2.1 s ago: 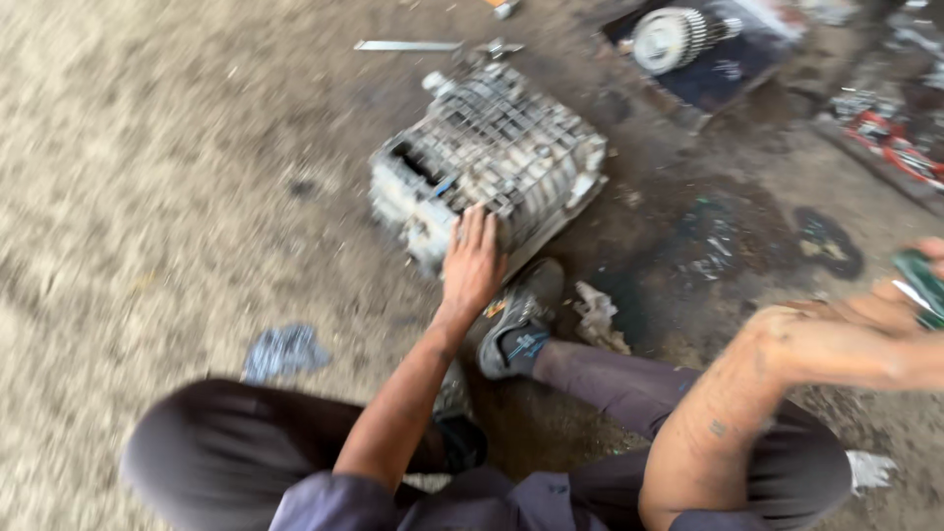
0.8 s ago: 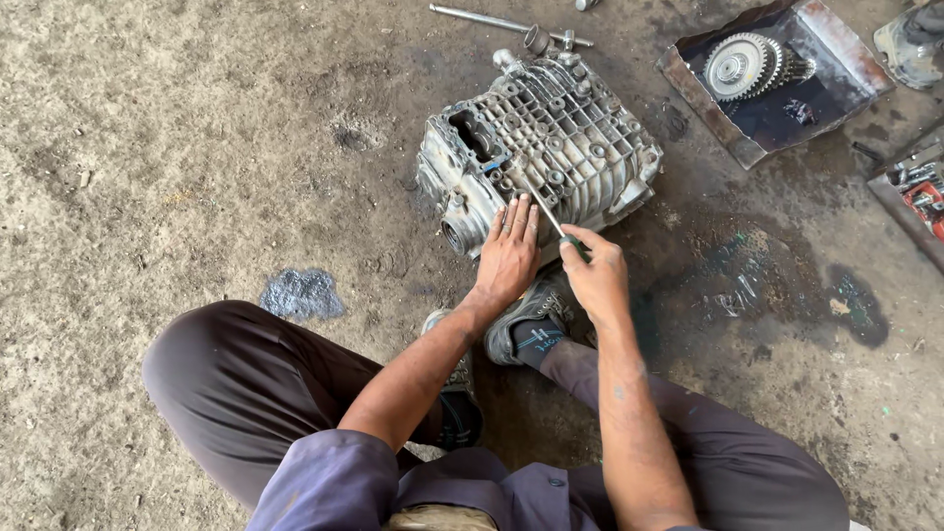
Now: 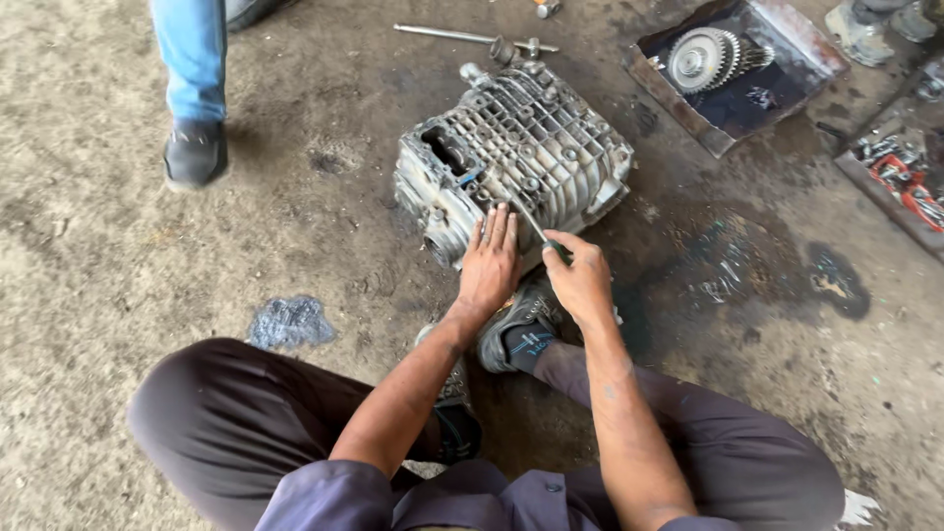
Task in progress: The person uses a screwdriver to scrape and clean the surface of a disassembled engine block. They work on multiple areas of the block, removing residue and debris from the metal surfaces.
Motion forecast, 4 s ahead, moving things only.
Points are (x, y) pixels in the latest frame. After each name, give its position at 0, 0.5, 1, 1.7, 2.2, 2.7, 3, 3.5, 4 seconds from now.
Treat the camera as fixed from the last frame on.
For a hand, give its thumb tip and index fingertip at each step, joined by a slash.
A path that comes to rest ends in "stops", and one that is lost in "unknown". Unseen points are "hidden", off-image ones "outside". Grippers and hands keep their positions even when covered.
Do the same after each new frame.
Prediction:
green-handled screwdriver: (546, 239) (542, 241) (538, 243) (567, 227) (573, 221) (577, 214) (578, 216) (561, 226) (514, 265)
left hand: (517, 256)/(507, 214) (515, 254)/(509, 213) (517, 254)/(507, 214) (493, 175)/(502, 171) (507, 175)/(499, 177) (501, 179)/(491, 179) (508, 179)/(501, 176) (450, 185)/(446, 184) (495, 232)/(516, 251)
right hand: (544, 246)/(546, 229) (543, 248)/(542, 231) (539, 252)/(539, 235) (568, 240)/(567, 220) (572, 236)/(571, 214) (578, 230)/(577, 209) (578, 230)/(577, 210) (563, 241)/(564, 220) (509, 283)/(510, 265)

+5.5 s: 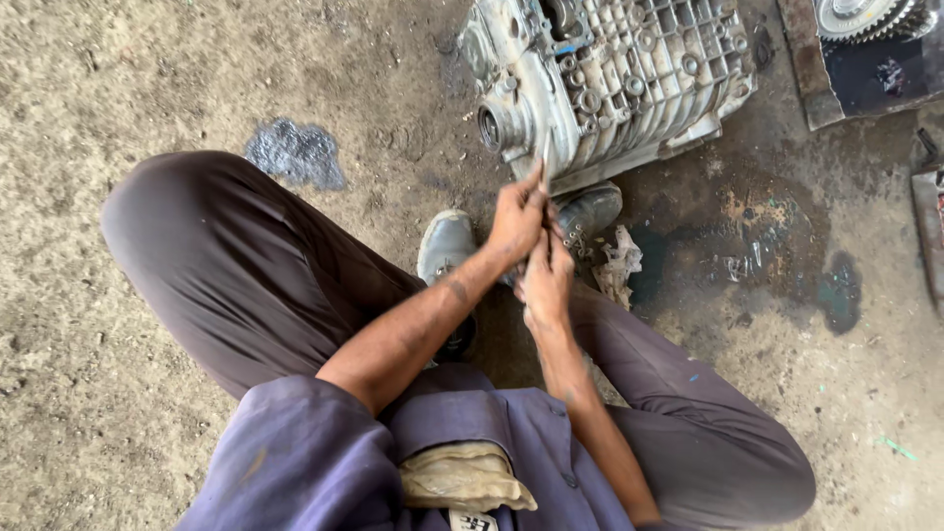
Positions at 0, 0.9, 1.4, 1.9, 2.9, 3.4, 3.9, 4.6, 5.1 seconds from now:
green-handled screwdriver: (544, 204) (556, 218) (549, 212) (546, 216) (554, 220) (562, 210) (552, 214) (558, 212) (561, 216)
left hand: (545, 193)/(546, 162) (560, 184)/(565, 162) (549, 205)/(547, 175) (545, 194)/(544, 167) (554, 176)/(562, 185) (565, 175)/(562, 148) (561, 169)/(559, 154) (557, 179)/(555, 154) (563, 184)/(561, 162)
right hand: (542, 231)/(531, 218) (548, 234)/(541, 224) (546, 252)/(539, 240) (537, 243)/(530, 232) (546, 232)/(542, 219) (555, 231)/(545, 220) (549, 240)/(532, 240) (550, 243)/(556, 213) (545, 244)/(555, 214)

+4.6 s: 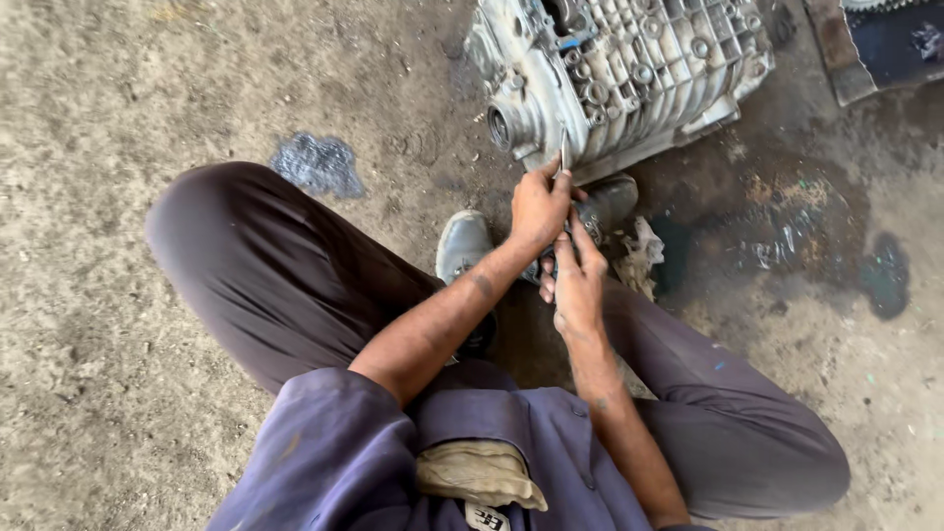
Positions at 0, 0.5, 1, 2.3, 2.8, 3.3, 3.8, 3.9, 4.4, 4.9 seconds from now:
green-handled screwdriver: (566, 207) (569, 211) (566, 213) (544, 221) stops
left hand: (565, 174)/(563, 150) (570, 179)/(568, 157) (568, 187)/(565, 167) (543, 194)/(539, 176) (543, 194)/(540, 181) (538, 193)/(529, 178) (534, 195)/(524, 177) (538, 198)/(531, 183) (540, 194)/(530, 181) (540, 191)/(530, 177)
right hand: (559, 238)/(565, 208) (553, 239)/(563, 208) (553, 248)/(556, 222) (539, 252)/(543, 226) (541, 254)/(547, 231) (541, 249)/(542, 226) (539, 251)/(539, 228) (539, 250)/(539, 229) (553, 247)/(546, 224) (563, 244)/(551, 236)

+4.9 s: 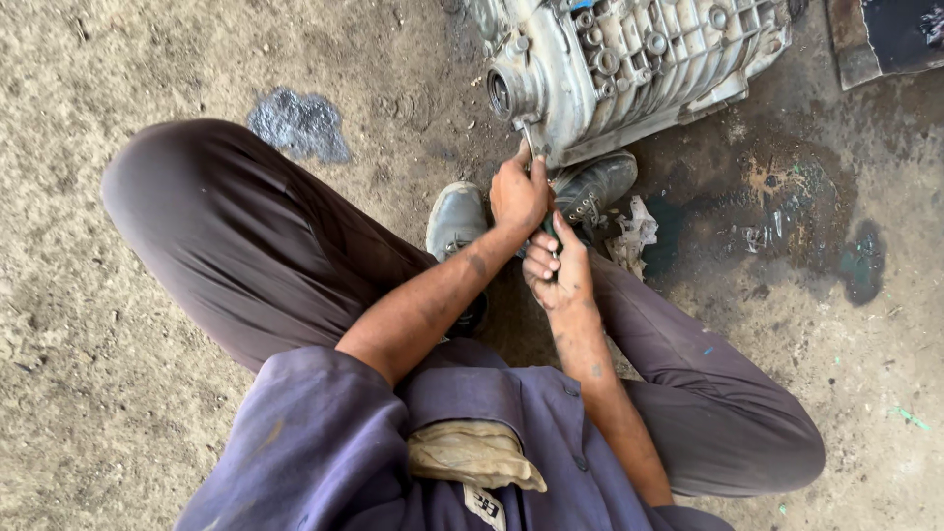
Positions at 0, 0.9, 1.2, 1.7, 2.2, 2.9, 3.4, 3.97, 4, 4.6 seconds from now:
left hand: (539, 152)/(528, 136) (536, 153)/(524, 138) (538, 153)/(526, 138) (535, 152)/(523, 138) (542, 156)/(531, 141) (551, 167)/(538, 151) (545, 161)/(533, 146) (545, 159)/(532, 143) (545, 159)/(532, 144) (549, 160)/(533, 157)

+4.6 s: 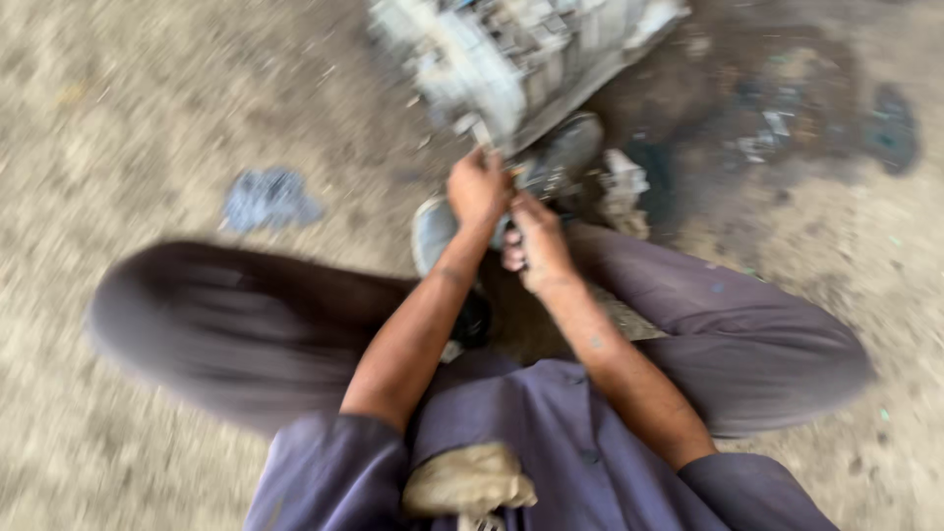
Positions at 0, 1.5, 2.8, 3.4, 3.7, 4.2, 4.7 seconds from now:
green-handled screwdriver: (504, 187) (515, 159) stops
left hand: (494, 150)/(482, 152) (503, 134)/(507, 139) (499, 133)/(512, 147) (498, 131)/(512, 150) (498, 132)/(512, 152) stops
right hand: (510, 201)/(499, 189) (534, 167)/(513, 151) (524, 167)/(512, 150) (520, 169)/(510, 151) (520, 175)/(511, 156) (518, 177)/(508, 156) (520, 184)/(511, 160)

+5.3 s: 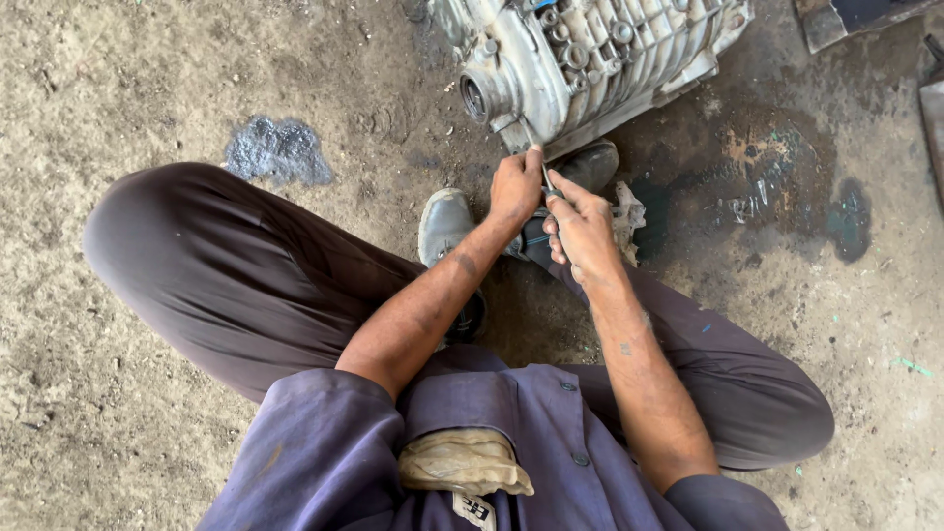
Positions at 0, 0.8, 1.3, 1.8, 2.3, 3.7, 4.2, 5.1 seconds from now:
green-handled screwdriver: (546, 176) (542, 187) (537, 180) (541, 189) (545, 195) (548, 173) (556, 142) (545, 118)
left hand: (537, 148)/(539, 171) (534, 154)/(533, 174) (530, 151)/(535, 166) (534, 165)/(542, 175) (540, 176)/(542, 178) (544, 155)/(548, 152) (529, 133)/(520, 86) (555, 129)/(550, 98)
right hand: (551, 200)/(548, 174) (537, 203)/(543, 175) (540, 209)/(547, 181) (544, 220)/(550, 187) (542, 227)/(549, 197) (550, 197)/(559, 161) (558, 181)/(560, 143) (557, 135)/(560, 112)

